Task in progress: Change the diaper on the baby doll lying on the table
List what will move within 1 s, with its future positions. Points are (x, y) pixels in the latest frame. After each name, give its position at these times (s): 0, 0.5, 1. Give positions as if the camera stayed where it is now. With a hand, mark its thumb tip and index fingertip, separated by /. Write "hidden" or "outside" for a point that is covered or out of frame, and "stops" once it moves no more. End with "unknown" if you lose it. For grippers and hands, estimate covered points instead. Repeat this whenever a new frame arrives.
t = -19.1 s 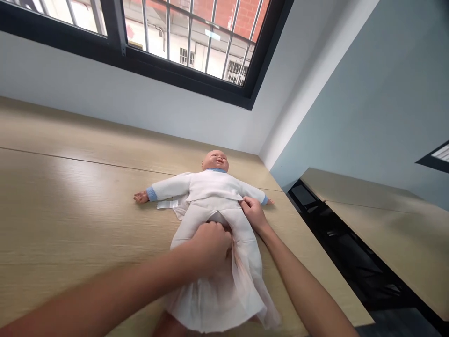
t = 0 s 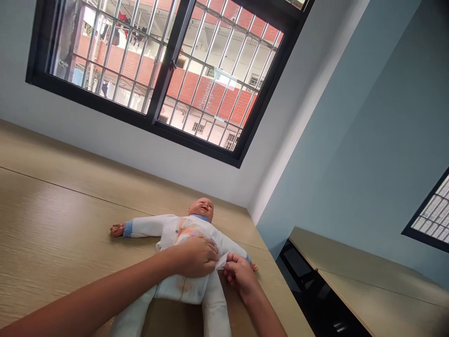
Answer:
left hand: (212, 264)/(208, 269) (217, 261)/(209, 265) (211, 267)/(223, 243)
right hand: (226, 266)/(224, 262) (228, 263)/(232, 256) (211, 244)/(216, 239)

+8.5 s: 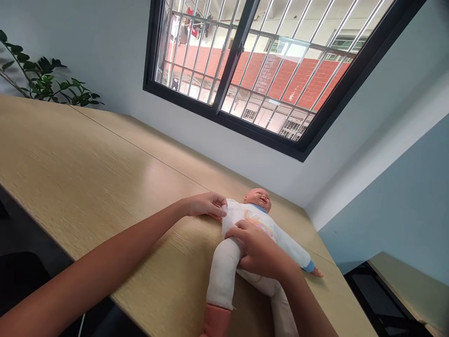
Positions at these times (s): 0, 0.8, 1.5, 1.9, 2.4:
white diaper with orange print: (254, 242) (253, 251) (255, 254) (260, 252) (269, 257)
left hand: (225, 216)/(225, 212) (230, 208)/(231, 208) (232, 232)/(236, 227) (241, 227)/(241, 228) (245, 228)/(255, 230)
right hand: (241, 260)/(226, 242) (243, 219)/(242, 222) (244, 217)/(247, 226) (255, 223)/(259, 229) (258, 223)/(263, 227)

